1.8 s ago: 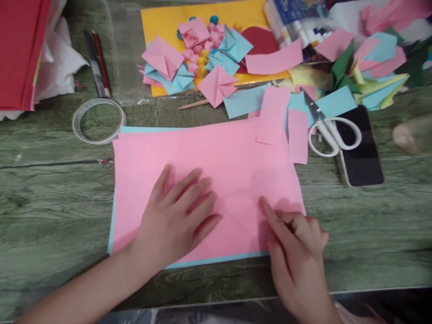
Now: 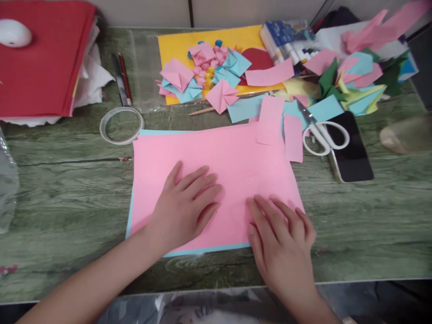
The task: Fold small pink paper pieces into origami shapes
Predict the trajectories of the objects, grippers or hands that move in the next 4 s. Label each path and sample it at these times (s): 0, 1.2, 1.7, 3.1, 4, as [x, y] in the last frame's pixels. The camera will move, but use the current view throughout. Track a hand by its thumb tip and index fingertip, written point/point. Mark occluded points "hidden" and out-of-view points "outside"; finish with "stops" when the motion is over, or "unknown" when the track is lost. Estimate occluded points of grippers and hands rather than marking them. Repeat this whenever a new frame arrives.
right hand: [252, 223]/[249, 202] [237, 228]/[241, 203] [240, 233]/[242, 205] [239, 232]/[244, 205] [233, 228]/[234, 209]

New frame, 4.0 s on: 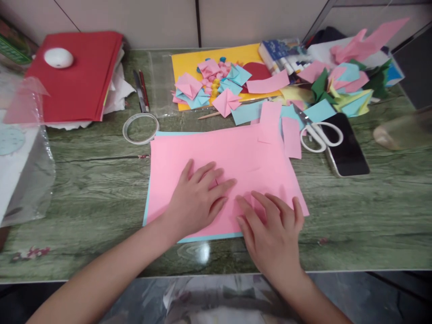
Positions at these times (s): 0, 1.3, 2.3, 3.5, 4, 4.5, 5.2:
small pink paper square: [240, 189] [241, 189] [241, 188] [269, 164] hidden hidden hidden
left hand: [226, 197]/[235, 182] [224, 195]/[235, 181] [223, 200]/[235, 181] [226, 163]/[228, 152] unknown
right hand: [240, 215]/[240, 199] [235, 218]/[232, 202] [239, 217]/[234, 201] [323, 162]/[301, 174] unknown

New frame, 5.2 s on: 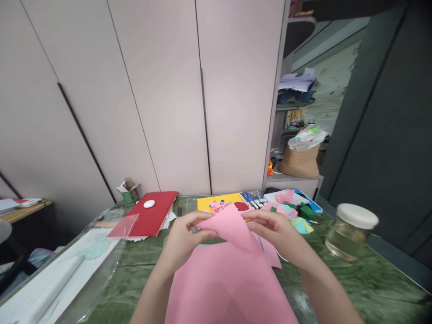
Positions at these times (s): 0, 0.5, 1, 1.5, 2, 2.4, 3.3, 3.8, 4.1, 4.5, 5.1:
small pink paper square: [232, 226] [231, 228] [231, 229] [231, 230] [231, 230] [231, 230] [233, 231] [243, 222] [242, 224] [231, 242] [234, 247]
left hand: [216, 234]/[216, 221] [216, 231]/[217, 217] [217, 230]/[220, 214] [218, 231]/[217, 216] [216, 229]/[216, 214] [214, 228]/[214, 220] [207, 227]/[216, 227] [221, 232]/[226, 243] [231, 250]/[233, 247] [222, 224]/[222, 228] [226, 230]/[228, 235]
right hand: [247, 223]/[238, 220] [246, 226]/[237, 218] [245, 226]/[236, 221] [242, 233]/[237, 228] [242, 231]/[232, 227] [242, 229]/[232, 221] [241, 223]/[239, 233] [256, 204]/[254, 211] [253, 207]/[251, 212] [233, 230]/[229, 228] [241, 226]/[239, 231]

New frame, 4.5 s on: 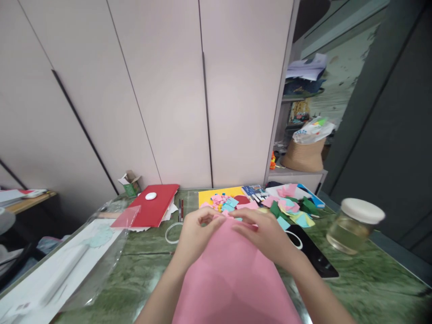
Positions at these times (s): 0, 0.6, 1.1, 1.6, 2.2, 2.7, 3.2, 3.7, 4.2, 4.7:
small pink paper square: [233, 235] [235, 240] [238, 243] [242, 239] [238, 247] [238, 244] [236, 237] [238, 248] [240, 250] [239, 238]
left hand: [224, 217]/[223, 220] [227, 222]/[229, 228] [227, 225]/[231, 230] [225, 222]/[228, 226] [230, 229]/[235, 233] [213, 229]/[217, 232] [222, 224]/[223, 221] [230, 229]/[230, 236] [223, 222]/[224, 231] [218, 217]/[217, 227]
right hand: [235, 223]/[230, 221] [243, 219]/[240, 223] [251, 221]/[252, 229] [256, 213]/[253, 212] [236, 227]/[238, 234] [250, 219]/[251, 227] [251, 215]/[253, 222] [238, 225]/[236, 230] [253, 226]/[253, 231] [257, 218]/[256, 221]

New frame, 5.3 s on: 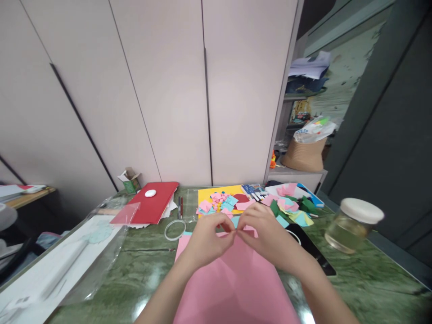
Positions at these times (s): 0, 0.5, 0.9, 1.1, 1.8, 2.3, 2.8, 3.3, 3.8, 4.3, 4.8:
small pink paper square: [238, 250] [235, 251] [237, 245] [242, 237] [235, 250] [237, 247] [233, 245] [237, 234] [233, 246] [227, 231] [228, 220]
left hand: [230, 232]/[235, 237] [226, 234]/[231, 238] [214, 227]/[218, 230] [204, 220]/[206, 223] [232, 231]/[232, 238] [223, 222]/[221, 230] [220, 218]/[216, 225] [222, 226]/[223, 218] [210, 232]/[225, 204] [211, 223]/[216, 219] [211, 212]/[213, 217]
right hand: [240, 230]/[242, 238] [237, 230]/[242, 238] [245, 224]/[249, 231] [252, 218]/[254, 225] [247, 228]/[244, 232] [265, 224]/[266, 229] [243, 208]/[239, 227] [233, 228]/[230, 220] [232, 244]/[223, 232] [245, 214]/[247, 217] [238, 217]/[240, 219]

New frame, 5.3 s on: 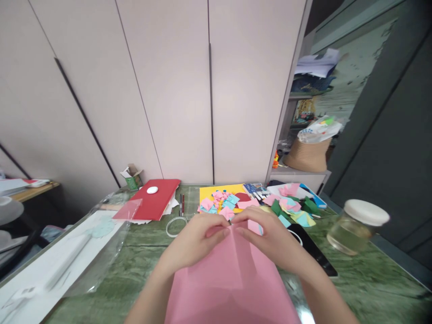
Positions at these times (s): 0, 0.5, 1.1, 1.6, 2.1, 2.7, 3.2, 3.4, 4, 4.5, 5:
small pink paper square: [232, 251] [233, 254] [234, 255] [233, 250] [235, 252] [240, 257] [311, 309] [259, 270] [232, 256] [232, 255] [236, 252]
left hand: [227, 229]/[231, 239] [229, 228]/[228, 240] [233, 227]/[232, 240] [228, 227]/[231, 213] [227, 225]/[231, 232] [234, 234]/[242, 239] [286, 316]/[304, 321] [238, 248]/[262, 260] [227, 234]/[238, 245] [224, 233]/[236, 239] [223, 239]/[236, 241]
right hand: [237, 228]/[231, 226] [235, 228]/[235, 233] [238, 227]/[239, 233] [244, 213]/[246, 219] [246, 212]/[251, 220] [252, 213]/[261, 226] [301, 289]/[314, 302] [274, 236]/[277, 246] [245, 217]/[248, 228] [249, 217]/[250, 227] [250, 214]/[263, 223]

